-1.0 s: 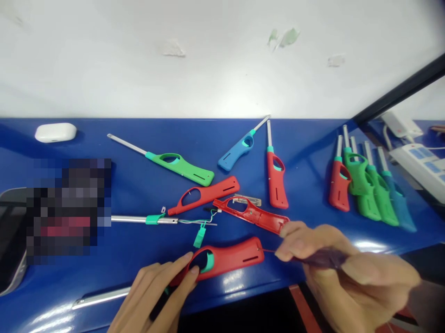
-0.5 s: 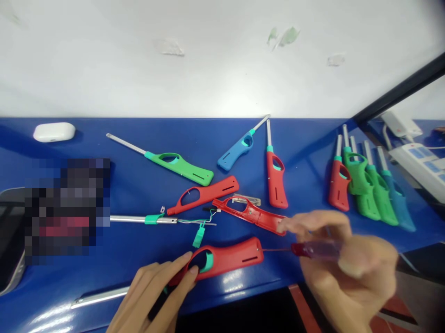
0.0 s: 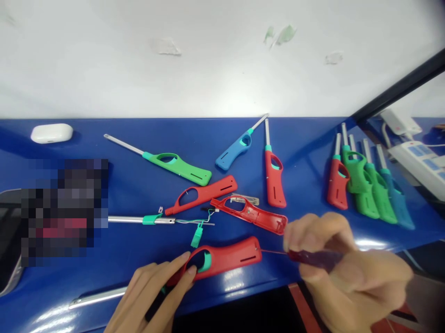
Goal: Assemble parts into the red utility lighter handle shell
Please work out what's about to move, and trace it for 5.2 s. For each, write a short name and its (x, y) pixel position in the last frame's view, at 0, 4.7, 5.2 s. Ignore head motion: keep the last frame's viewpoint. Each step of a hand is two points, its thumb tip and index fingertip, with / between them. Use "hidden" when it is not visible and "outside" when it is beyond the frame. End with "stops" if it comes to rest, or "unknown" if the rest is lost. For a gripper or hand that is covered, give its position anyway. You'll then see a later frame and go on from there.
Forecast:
small screwdriver with dark purple handle: (313, 258) (272, 243) (279, 252)
right hand: (304, 262)/(332, 289) (251, 265)/(260, 267) (252, 240)/(263, 248)

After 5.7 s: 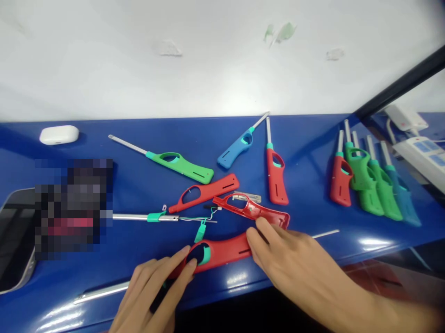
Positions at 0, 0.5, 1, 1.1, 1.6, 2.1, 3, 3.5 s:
small screwdriver with dark purple handle: (314, 237) (297, 213) (288, 231) (286, 235) (302, 268) (305, 263) (297, 256) (300, 254)
right hand: (271, 246)/(254, 249) (253, 238)/(244, 248) (228, 214)/(227, 211) (247, 235)/(246, 215) (262, 255)/(254, 233) (261, 252)/(253, 225) (267, 239)/(255, 231) (266, 243)/(253, 224)

